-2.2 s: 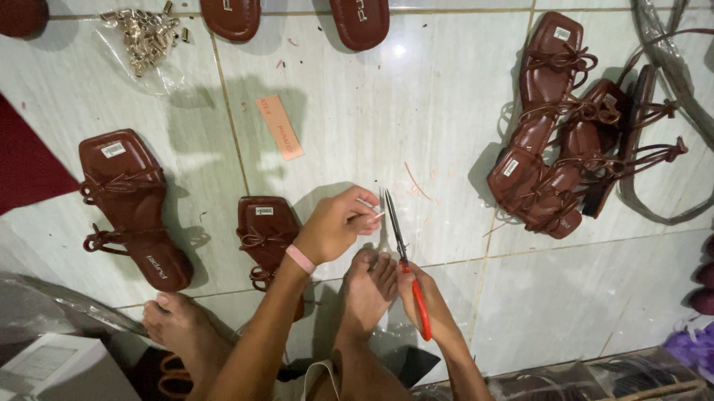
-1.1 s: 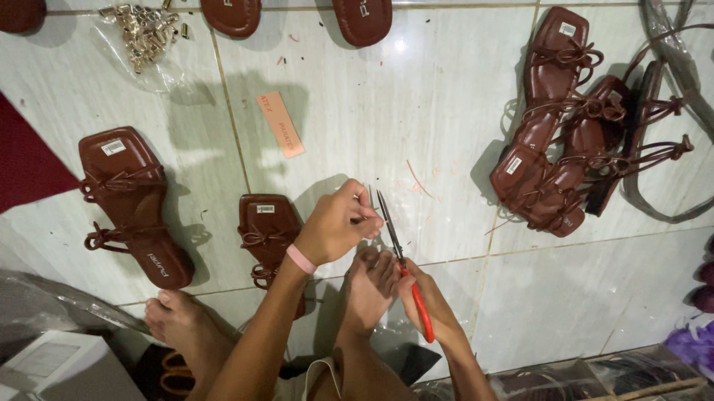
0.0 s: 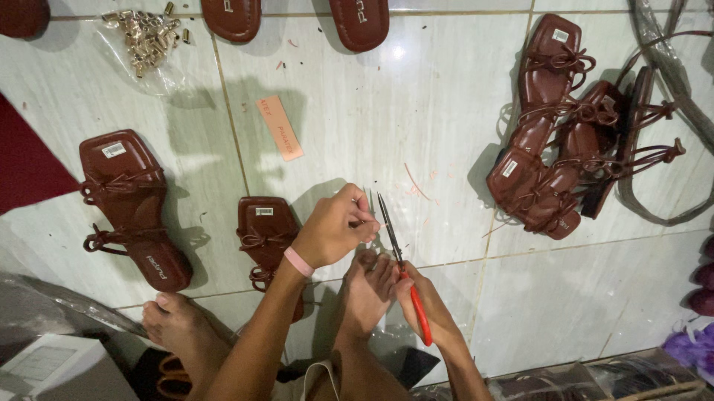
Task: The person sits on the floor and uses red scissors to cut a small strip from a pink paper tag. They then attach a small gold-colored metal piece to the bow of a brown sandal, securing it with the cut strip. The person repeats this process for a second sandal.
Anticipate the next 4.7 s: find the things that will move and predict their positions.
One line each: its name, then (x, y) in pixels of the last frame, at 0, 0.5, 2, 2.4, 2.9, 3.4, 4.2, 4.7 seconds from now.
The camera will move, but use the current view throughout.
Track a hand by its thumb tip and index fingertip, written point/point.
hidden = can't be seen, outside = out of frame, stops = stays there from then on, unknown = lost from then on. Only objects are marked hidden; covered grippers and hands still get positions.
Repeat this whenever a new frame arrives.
red-handled scissors: (399, 262) (399, 262) (398, 260) (403, 256) (399, 259) (399, 261) (422, 251) (414, 255)
small pink paper strip: (377, 223) (376, 222) (378, 219) (377, 214) (378, 217) (380, 218) (374, 211) (382, 206)
left hand: (376, 224)/(362, 213) (376, 225)/(363, 214) (377, 223)/(373, 215) (374, 213)/(365, 204) (379, 218)/(366, 205) (379, 219)/(368, 207) (369, 209)/(370, 198) (378, 210)/(372, 183)
right hand: (399, 272)/(392, 283) (401, 273)/(392, 282) (397, 269)/(391, 278) (401, 269)/(392, 272) (397, 273)/(392, 274) (396, 273)/(391, 273) (424, 259)/(406, 276) (416, 263)/(400, 276)

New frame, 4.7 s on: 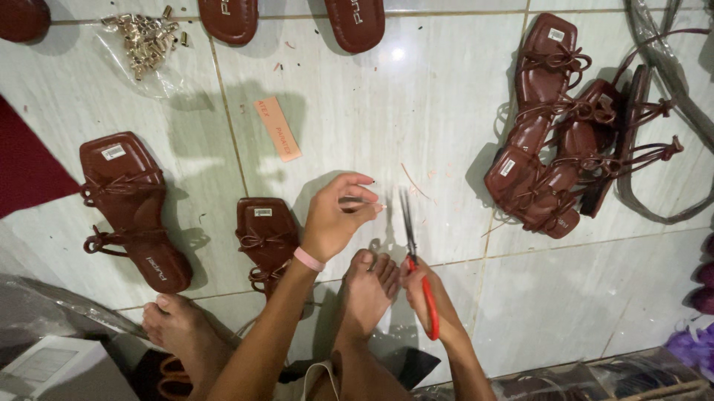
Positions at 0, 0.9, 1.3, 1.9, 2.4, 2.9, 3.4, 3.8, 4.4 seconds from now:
red-handled scissors: (413, 255) (404, 257) (406, 257) (422, 252) (418, 258) (431, 282) (455, 269) (449, 261) (475, 278)
small pink paper strip: (380, 206) (395, 214) (395, 213) (375, 201) hidden hidden hidden hidden hidden
left hand: (377, 210)/(371, 184) (392, 215)/(383, 188) (392, 213)/(384, 189) (370, 198)/(372, 179) (309, 180)/(314, 158) (147, 267)/(142, 268) (148, 285)/(161, 295) (151, 286)/(162, 296) (164, 280)/(169, 283)
right hand: (414, 263)/(399, 276) (404, 267)/(394, 276) (402, 270)/(392, 271) (422, 259)/(405, 277) (412, 270)/(399, 272) (422, 288)/(428, 288) (440, 268)/(440, 276) (438, 266)/(446, 269) (458, 288)/(474, 293)

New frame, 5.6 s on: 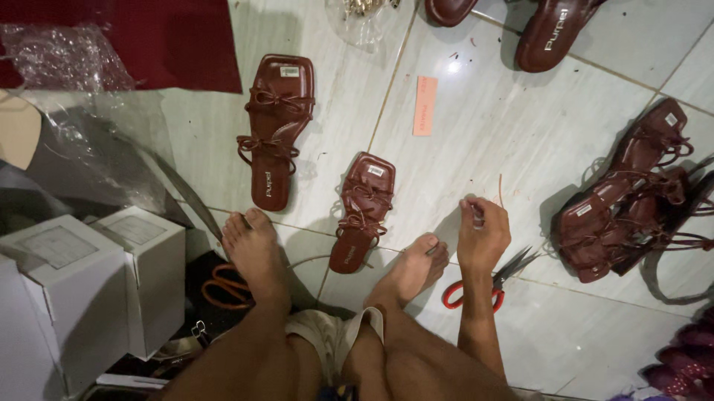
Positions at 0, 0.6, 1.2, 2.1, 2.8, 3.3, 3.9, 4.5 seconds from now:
red-handled scissors: (494, 282) (494, 282) (493, 282) (432, 220) (429, 243) (421, 246) (417, 247) (413, 247)
small pink paper strip: hidden hidden hidden (399, 221) (380, 217) (378, 222) stops
brown sandal with bows: (361, 212) (361, 212) (370, 215) (374, 208) (367, 197) (371, 199) stops
left hand: (257, 220)/(242, 213) (273, 231)/(264, 221) (372, 242)/(367, 217) (380, 229)/(375, 216) (374, 221)/(375, 214) (375, 225)/(377, 219) stops
right hand: (464, 202)/(471, 199) (482, 250)/(494, 244) (473, 288)/(492, 288) (407, 225)/(426, 219) (431, 265)/(433, 254) (412, 283)/(437, 259) (408, 279)/(427, 260) (398, 280)/(421, 254)

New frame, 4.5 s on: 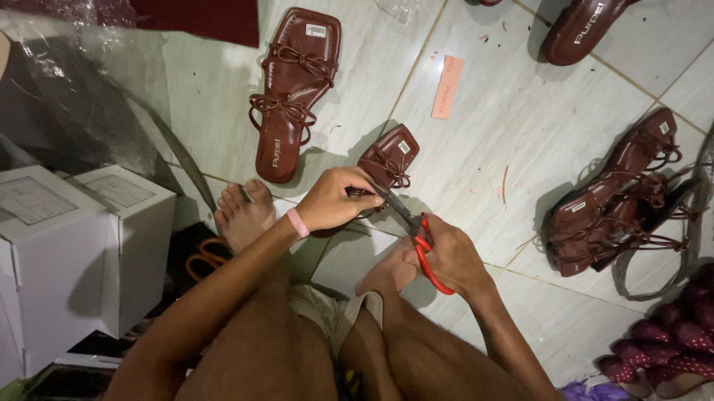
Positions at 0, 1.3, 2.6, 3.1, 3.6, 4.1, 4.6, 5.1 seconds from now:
red-handled scissors: (414, 225) (464, 200) (433, 151) stops
brown sandal with bows: (374, 175) (381, 192) (365, 196) stops
small gold metal piece: hidden hidden hidden hidden (383, 174) (399, 190) (393, 188) (368, 184)
left hand: (378, 201)/(381, 196) (382, 203)/(384, 195) outside (396, 111)/(401, 108) (376, 174)/(380, 169) (389, 189)/(395, 184) (391, 189)/(395, 177) (364, 182)/(364, 176)
right hand: (398, 257)/(422, 233) (451, 213)/(469, 214) (523, 211)/(533, 212) (521, 206)/(529, 206) (496, 208)/(508, 206) (415, 200)/(433, 189) (394, 196)/(407, 187) (381, 210)/(390, 197)

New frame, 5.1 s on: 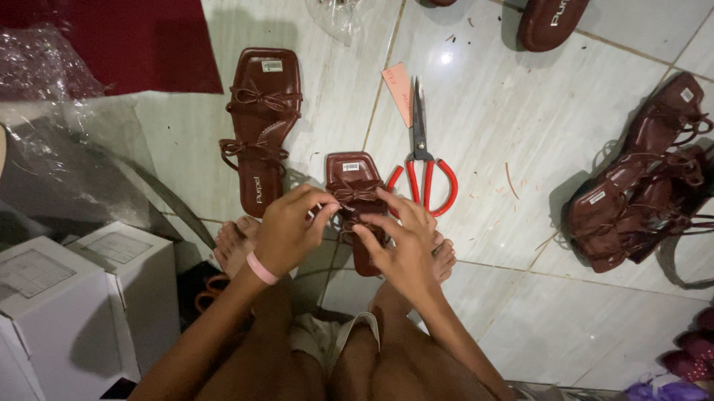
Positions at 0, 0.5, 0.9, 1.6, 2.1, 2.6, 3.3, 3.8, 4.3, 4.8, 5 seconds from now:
small gold metal piece: (338, 207) (351, 217) (351, 218) (355, 220) (355, 220) (354, 220) hidden hidden (352, 213) stops
left hand: (334, 206)/(333, 200) (347, 219)/(347, 216) (346, 217)/(347, 216) (352, 219)/(353, 218) (350, 222)/(351, 216) (347, 224)/(350, 216) (341, 225)/(348, 218) (338, 232)/(352, 217) stops

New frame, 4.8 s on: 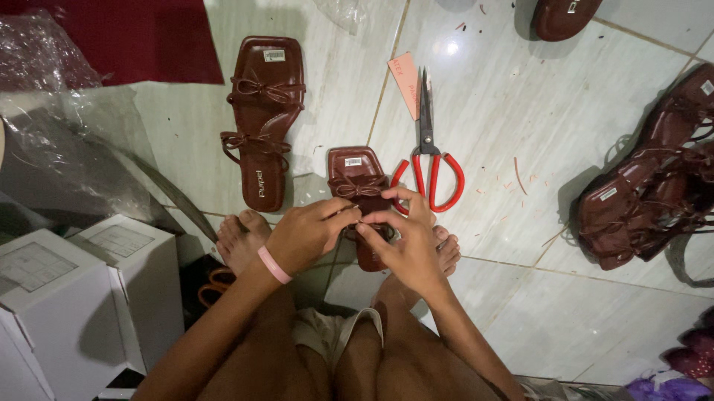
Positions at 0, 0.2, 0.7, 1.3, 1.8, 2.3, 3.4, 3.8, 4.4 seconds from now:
small gold metal piece: (357, 207) (355, 207) (349, 206) (355, 217) (357, 222) stops
left hand: (339, 226)/(356, 212) (339, 225)/(353, 213) (344, 209)/(348, 201) (347, 217)/(353, 211) (346, 218)/(351, 213) (346, 217)/(351, 213) (348, 219)/(353, 215) stops

